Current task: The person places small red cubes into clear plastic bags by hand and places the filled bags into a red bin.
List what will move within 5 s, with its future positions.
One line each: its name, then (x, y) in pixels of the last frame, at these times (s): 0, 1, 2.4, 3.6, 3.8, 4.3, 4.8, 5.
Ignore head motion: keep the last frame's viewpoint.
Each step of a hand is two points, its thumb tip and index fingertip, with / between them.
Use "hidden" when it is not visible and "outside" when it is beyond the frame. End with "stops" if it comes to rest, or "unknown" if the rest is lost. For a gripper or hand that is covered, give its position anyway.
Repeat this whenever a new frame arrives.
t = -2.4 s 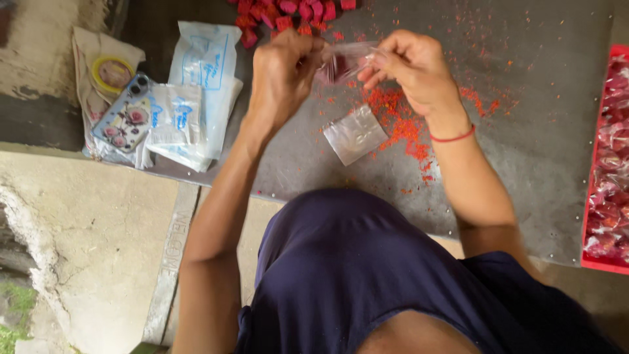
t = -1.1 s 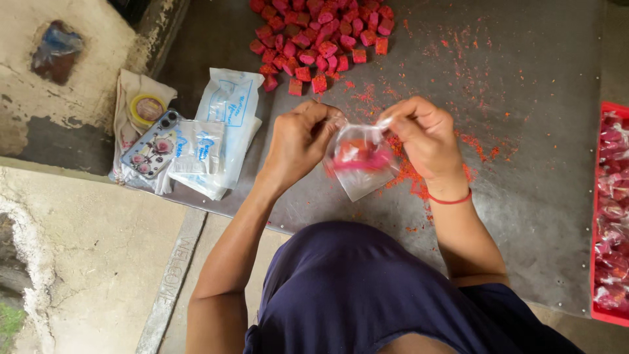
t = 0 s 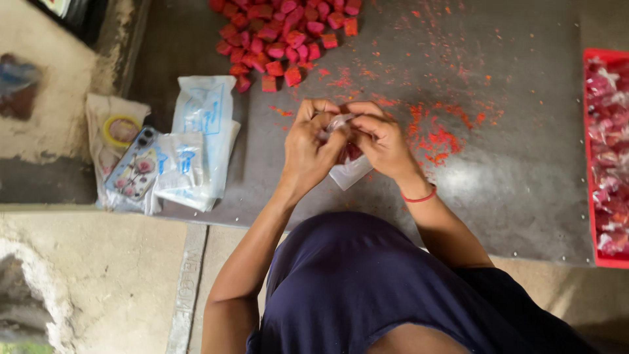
clear plastic bag of red cubes: (343, 138) (552, 116) hidden hidden hidden hidden hidden hidden
clear plastic bag: hidden hidden (350, 156) (321, 159) (296, 145) (292, 147) (285, 143) (331, 146)
handful of red cubes: hidden hidden hidden hidden hidden (337, 20) (372, 106) (360, 154)
left hand: (341, 128)/(343, 126) (340, 152)/(340, 146) (340, 145)/(345, 131) (311, 150)/(307, 145) (289, 152)/(295, 147) (287, 156)/(287, 143) (302, 151)/(293, 128) (342, 164)/(338, 129)
right hand: (352, 132)/(344, 126) (582, 131)/(572, 133) (360, 134)/(353, 109) (341, 124)/(341, 113) (346, 58)/(351, 29) (333, 27)/(336, 15) (380, 96)/(376, 90) (367, 135)/(355, 141)

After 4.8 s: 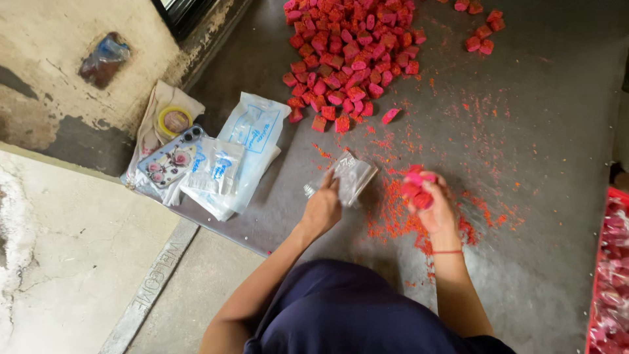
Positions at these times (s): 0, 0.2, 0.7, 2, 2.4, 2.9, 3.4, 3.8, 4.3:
clear plastic bag: (326, 189) (368, 209) (367, 225) (318, 211) (359, 237) (367, 213) (367, 183) (362, 185) (370, 187)
handful of red cubes: (417, 188) (392, 227) (378, 226) (318, 211) (353, 236) (356, 216) (356, 205) (356, 195) (363, 191)
left hand: (339, 202)/(338, 179) (372, 229)/(381, 197) (368, 232)/(372, 200) (312, 223)/(307, 186) (349, 252)/(350, 217) (355, 229)/(359, 193) (355, 196)/(365, 162) (361, 189)/(364, 154) (362, 174)/(361, 169)
right hand: (427, 182)/(424, 175) (405, 213)/(392, 213) (383, 215)/(374, 205) (418, 223)/(459, 212) (390, 220)/(392, 208) (408, 239)/(397, 226) (409, 198)/(407, 186) (397, 194)/(379, 177) (397, 182)/(396, 185)

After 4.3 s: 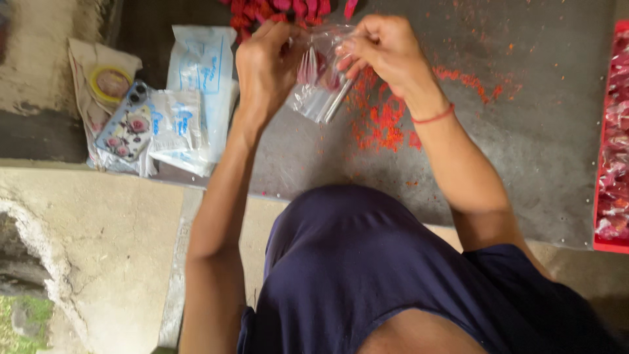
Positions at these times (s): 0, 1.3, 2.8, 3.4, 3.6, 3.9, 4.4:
clear plastic bag: (319, 59) (357, 77) (336, 60) (353, 70) (360, 71) (379, 77) (558, 127)
stack of clear plastic bags: (320, 99) (320, 99) (320, 99) (320, 99) (320, 99) (320, 99) (334, 87)
handful of red cubes: (313, 67) (359, 80) (337, 62) (352, 74) (360, 75) (375, 81) (552, 124)
left hand: (305, 45)/(300, 37) (345, 50)/(349, 60) (319, 17)/(327, 16) (344, 45)/(354, 47) (359, 47)/(365, 49) (377, 57)/(379, 62) (332, 84)/(328, 67)
right hand: (349, 42)/(349, 47) (349, 27)/(343, 30) (358, 69)/(344, 36) (367, 60)/(364, 30) (379, 54)/(379, 39) (403, 70)/(409, 60) (594, 139)/(597, 136)

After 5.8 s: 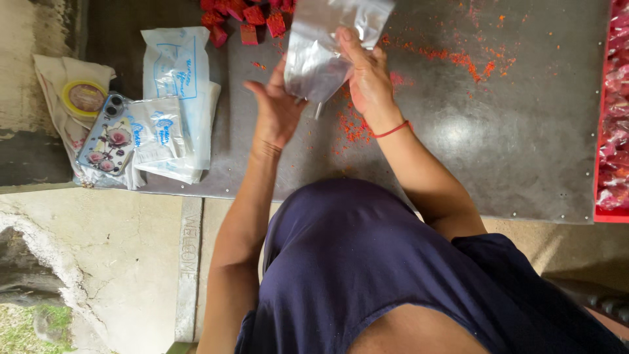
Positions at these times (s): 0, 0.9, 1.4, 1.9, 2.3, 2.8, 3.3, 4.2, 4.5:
clear plastic bag: (329, 47) (311, 140) (322, 150) (326, 146) (250, 129) (278, 118) (290, 59) (296, 57) (308, 70)
handful of red cubes: hidden hidden hidden hidden hidden outside (327, 45) (293, 67) (312, 84)
left hand: (260, 82)/(298, 61) (304, 106)/(297, 102) (309, 119)/(307, 122) (306, 119)/(306, 120) (234, 139)/(239, 121) (255, 114)/(245, 94) (293, 57)/(297, 6) (282, 61)/(283, 15) (284, 53)/(276, 45)
right hand: (338, 51)/(330, 47) (320, 123)/(312, 124) (348, 95)/(344, 94) (324, 110)/(324, 104) (267, 7)/outside outside (332, 23)/(312, 26) (313, 66)/(319, 69) (317, 38)/(318, 48)

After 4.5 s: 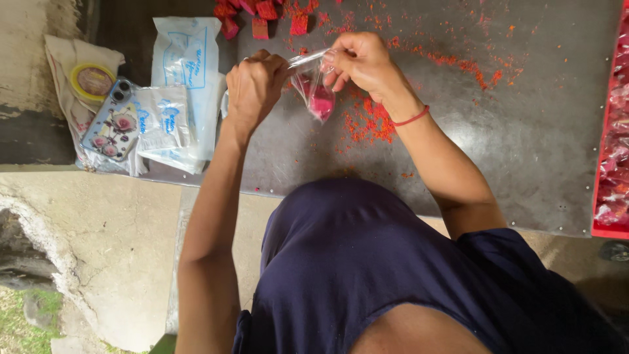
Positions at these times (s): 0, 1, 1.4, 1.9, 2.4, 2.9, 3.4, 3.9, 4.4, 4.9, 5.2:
clear plastic bag: (314, 87) (320, 85) (333, 121) (346, 95) (429, 117) hidden hidden hidden hidden hidden hidden
clear plastic bag: (271, 132) (292, 151) (247, 104) (337, 151) (347, 148) (354, 131) (359, 106) (326, 160) (296, 161) (244, 99) (246, 96)
handful of red cubes: (318, 100) (329, 73) (335, 126) (348, 102) (425, 122) hidden hidden hidden hidden hidden hidden
handful of red cubes: hidden hidden hidden hidden hidden hidden hidden hidden hidden (266, 5) (295, 5)
left hand: (292, 69)/(285, 61) (311, 72)/(313, 77) (332, 104)/(329, 95) (350, 89)/(354, 86) (349, 106)/(350, 85) (355, 108)/(354, 99) (335, 92)/(334, 92) (322, 127)/(321, 131) (279, 126)/(283, 133) (245, 110)/(243, 104) (246, 106)/(245, 86)
right hand: (326, 58)/(326, 67) (328, 108)/(325, 104) (345, 82)/(338, 83) (355, 87)/(355, 74) (471, 101)/(469, 100) (445, 101)/(448, 90) (395, 91)/(392, 94) (328, 130)/(335, 122) (287, 121)/(291, 112) (255, 29)/outside (293, 6)/outside

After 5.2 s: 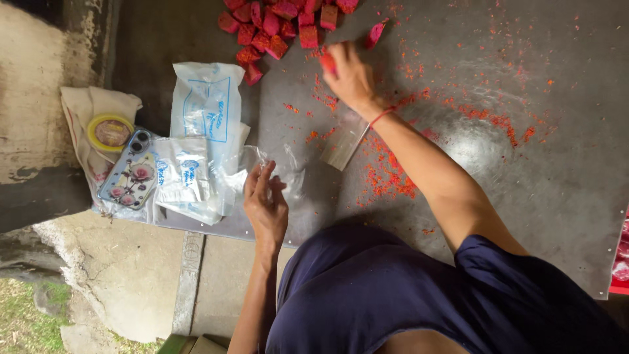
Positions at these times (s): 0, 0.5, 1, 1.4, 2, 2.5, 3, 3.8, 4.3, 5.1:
clear plastic bag: (275, 175) (282, 170) (318, 199) (340, 205) (340, 198) (338, 202) (344, 216) (368, 238) (366, 204) (476, 205)
handful of red cubes: (328, 63) (365, 68) (333, 197) (338, 187) (340, 202) (331, 204) (349, 232) (370, 248) (367, 210) (472, 209)
left hand: (275, 183)/(275, 165) (297, 178)/(282, 157) (328, 198)/(314, 163) (335, 192)/(320, 157) (323, 198)/(327, 178) (327, 206)/(325, 174) (324, 201)/(318, 197) (351, 221)/(353, 222) (364, 201)/(367, 198) (386, 204)/(382, 178)
right hand: (326, 63)/(333, 49) (357, 76)/(355, 65) (339, 200)/(320, 182) (342, 182)/(338, 174) (343, 181)/(345, 179) (344, 206)/(340, 196) (356, 191)/(359, 196) (361, 211)/(354, 213) (375, 193)/(362, 188) (515, 204)/(518, 204)

